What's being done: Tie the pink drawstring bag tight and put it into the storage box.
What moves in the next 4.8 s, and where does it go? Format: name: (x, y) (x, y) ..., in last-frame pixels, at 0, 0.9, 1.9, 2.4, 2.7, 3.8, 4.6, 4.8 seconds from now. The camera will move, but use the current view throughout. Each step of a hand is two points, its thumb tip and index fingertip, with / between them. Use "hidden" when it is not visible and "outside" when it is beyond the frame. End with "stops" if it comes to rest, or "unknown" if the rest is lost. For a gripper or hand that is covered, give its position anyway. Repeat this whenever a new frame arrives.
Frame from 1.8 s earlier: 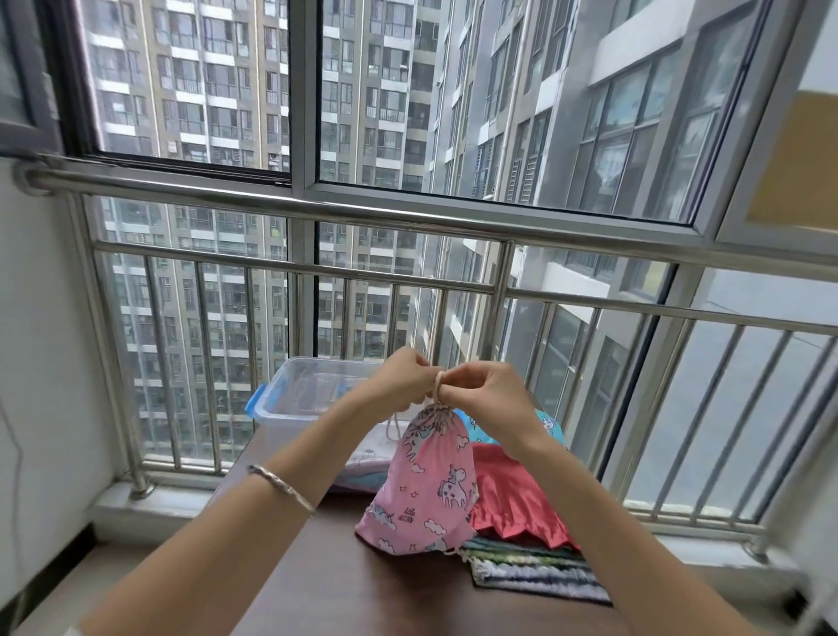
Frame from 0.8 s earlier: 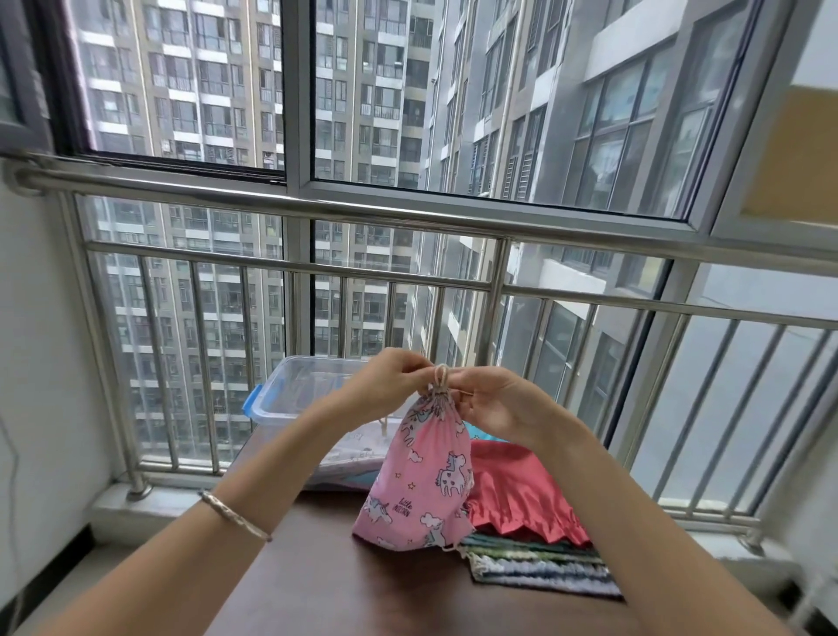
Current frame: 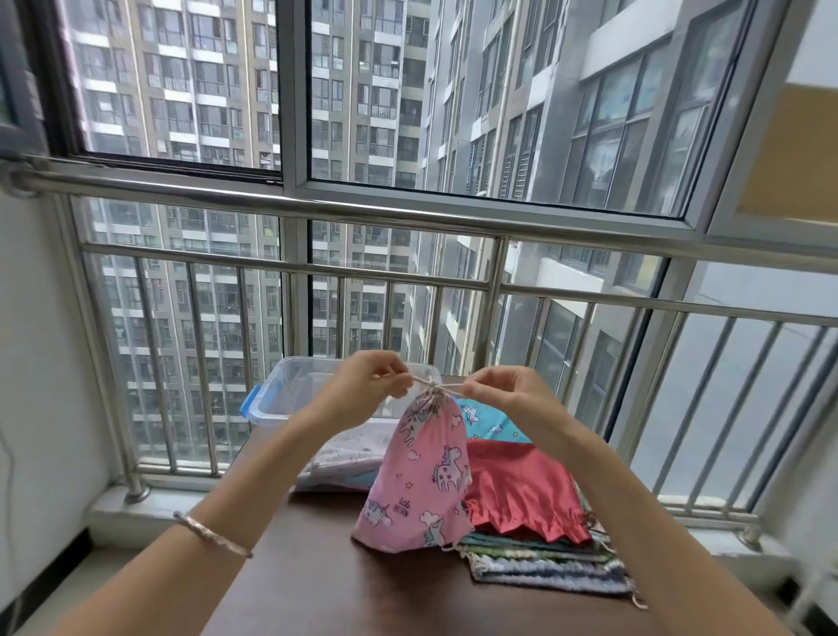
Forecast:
pink unicorn drawstring bag: (419, 481) (422, 489) (429, 493) (430, 497) (431, 495) (417, 484) (426, 488) (424, 487)
left hand: (408, 379)/(408, 385) (427, 387)/(425, 393) (440, 392)/(433, 368) (430, 410)/(431, 417) (435, 408)/(438, 412) (424, 382)/(422, 395) (431, 386)/(442, 396) (433, 388)/(435, 396)
right hand: (458, 390)/(460, 398) (430, 398)/(432, 409) (438, 411)/(434, 402) (437, 416)/(432, 399) (434, 404)/(425, 401) (424, 385)/(422, 385) (430, 386)/(430, 385) (438, 387)/(429, 401)

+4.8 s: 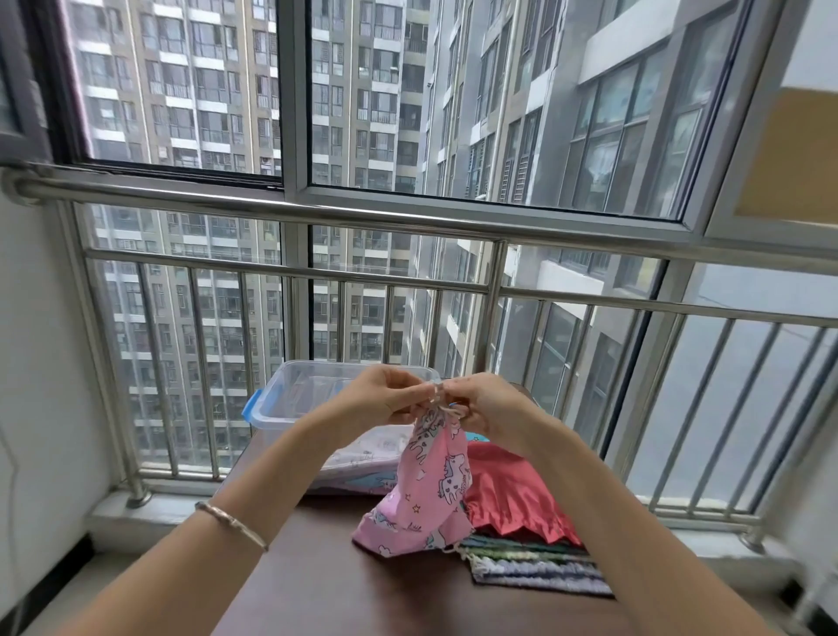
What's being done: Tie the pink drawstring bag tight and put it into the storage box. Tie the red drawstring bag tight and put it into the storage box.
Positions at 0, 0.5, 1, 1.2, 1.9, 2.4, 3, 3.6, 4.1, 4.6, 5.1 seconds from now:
pink unicorn drawstring bag: (424, 489) (424, 491) (448, 368) (421, 330) (356, 427) (358, 446) (330, 452) stops
red satin drawstring bag: (515, 493) (515, 493) (515, 493) (515, 493) (515, 493) (515, 493) (515, 493) (532, 467) (454, 497) (420, 511) (403, 504)
left hand: (433, 391)/(435, 399) (419, 396)/(424, 410) (418, 377)/(433, 394) (379, 382)/(412, 351) (311, 422)/(322, 432) (328, 424)/(321, 424) (472, 449)/(468, 453) (490, 446)/(493, 456) (408, 416)/(396, 442) (343, 455)/(326, 464) (288, 422)/(264, 425)
right hand: (438, 390)/(429, 404) (449, 395)/(446, 406) (453, 275)/(450, 250) (458, 256)/(453, 237) (404, 414)/(406, 414) (387, 423)/(392, 428) (526, 456)/(515, 462) (573, 451)/(571, 467) (496, 425)/(518, 447) (479, 423)/(493, 449) (484, 452)/(524, 464)

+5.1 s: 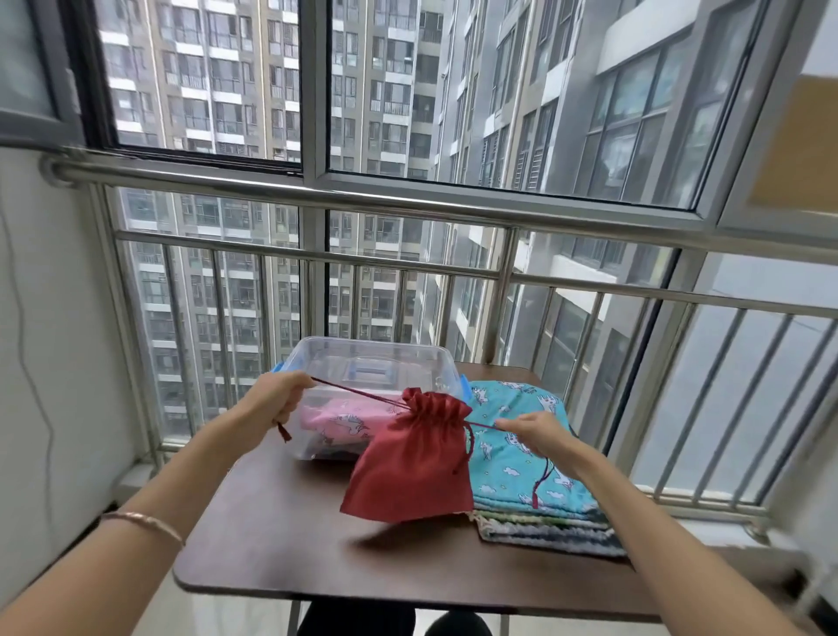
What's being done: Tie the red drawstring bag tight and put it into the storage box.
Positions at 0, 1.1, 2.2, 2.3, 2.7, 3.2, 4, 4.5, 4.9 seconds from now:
red satin drawstring bag: (416, 466) (399, 484) (394, 511) (394, 512) (397, 510) (393, 503) (401, 495) (414, 504) (408, 504)
left hand: (310, 388)/(289, 388) (357, 339)/(368, 363) (433, 403)/(421, 413) (432, 412)/(414, 406) (431, 415)/(425, 436) (418, 410)/(412, 432) (394, 421)/(385, 440) (365, 435)/(361, 454) (353, 443)/(347, 459)
right hand: (493, 422)/(531, 434) (468, 388)/(444, 372) (410, 419)/(401, 434) (408, 420)/(401, 425) (423, 414)/(416, 415) (432, 435)/(413, 434) (473, 375)/(460, 394) (485, 389)/(482, 402) (511, 379)/(501, 419)

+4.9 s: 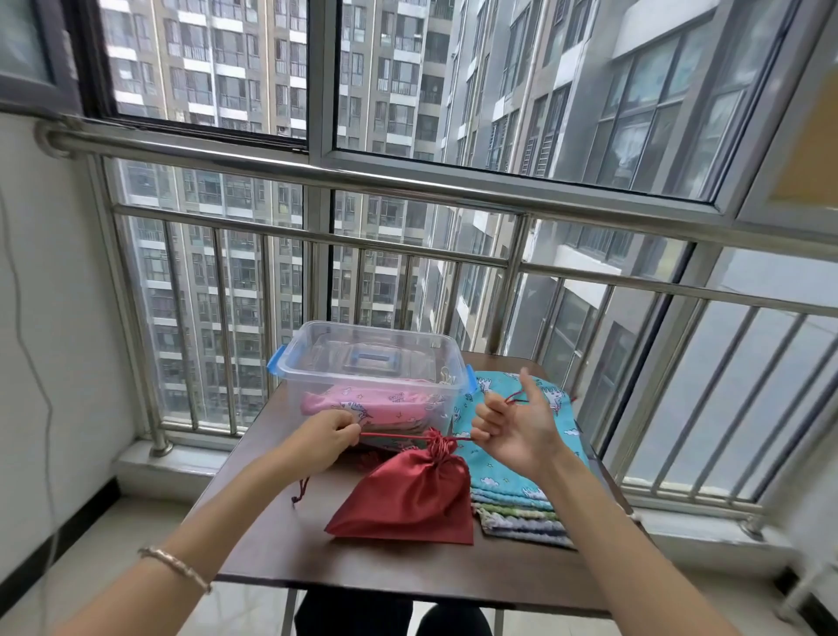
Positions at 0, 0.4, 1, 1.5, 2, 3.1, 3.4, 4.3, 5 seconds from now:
red satin drawstring bag: (411, 497) (407, 499) (407, 507) (412, 506) (406, 506) (385, 515) (392, 518) (402, 516) (408, 518)
left hand: (355, 431)/(348, 448) (343, 434)/(339, 455) (417, 441)/(390, 484) (420, 432)/(422, 444) (384, 441)/(377, 443) (382, 455)/(382, 474) (414, 454)/(397, 484) (435, 439)/(424, 439) (430, 451)/(419, 437)
right hand: (520, 371)/(508, 412) (500, 420)/(493, 415) (440, 404)/(424, 408) (443, 436)/(432, 434) (440, 434)/(437, 419) (413, 428)/(414, 417) (409, 430)/(410, 421) (429, 447)/(431, 435) (435, 443)/(407, 428)

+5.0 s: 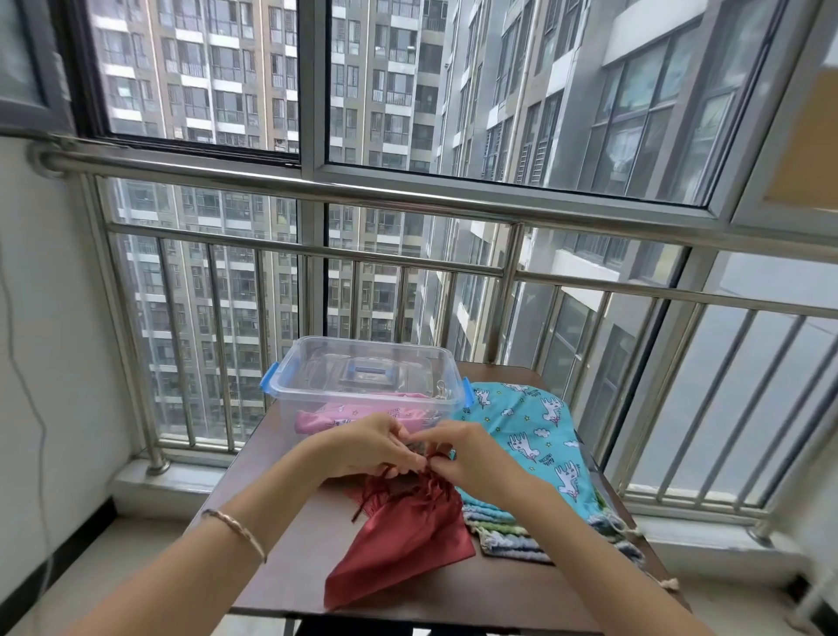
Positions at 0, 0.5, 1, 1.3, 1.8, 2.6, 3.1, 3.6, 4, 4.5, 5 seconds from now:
red satin drawstring bag: (405, 540) (402, 535) (401, 521) (407, 512) (401, 524) (400, 526) (391, 531) stops
left hand: (426, 470)/(415, 455) (428, 445)/(427, 446) (429, 438)/(430, 453) (396, 448)/(397, 449) (396, 452)/(398, 456) (393, 446)/(396, 443) (411, 460)/(416, 440) (419, 463)/(411, 450) (420, 453)/(416, 439) (414, 443)/(416, 452) (373, 458)/(378, 463)
right hand: (431, 461)/(402, 446) (433, 451)/(425, 454) (420, 444)/(428, 452) (457, 446)/(464, 454) (441, 434)/(443, 482) (421, 462)/(413, 464) (417, 469)/(417, 478) (415, 460)/(409, 452) (425, 451)/(414, 456) (413, 456)/(430, 441) (435, 456)/(442, 469)

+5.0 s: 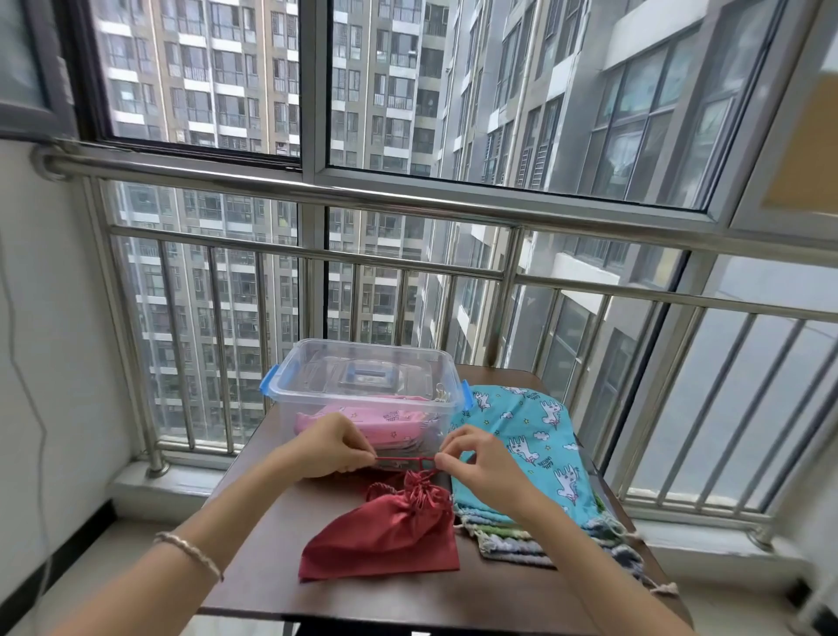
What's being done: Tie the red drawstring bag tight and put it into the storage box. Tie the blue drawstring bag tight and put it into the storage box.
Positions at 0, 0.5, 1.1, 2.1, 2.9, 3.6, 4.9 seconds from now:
red satin drawstring bag: (390, 534) (401, 533) (400, 449) (375, 396) (382, 403) stops
blue unicorn drawstring bag: (526, 446) (526, 446) (526, 446) (526, 446) (526, 446) (547, 459) (527, 374)
left hand: (372, 461)/(377, 466) (327, 482)/(333, 492) (357, 436)/(366, 491) (346, 372)/(351, 351) (412, 354)/(418, 343) (448, 492)/(457, 483) (415, 234)/(424, 252)
right hand: (434, 460)/(441, 472) (462, 470)/(469, 482) (433, 411)/(422, 396) (394, 366)/(403, 383) (429, 360)/(421, 347) (607, 534)/(591, 519) (574, 260)/(561, 254)

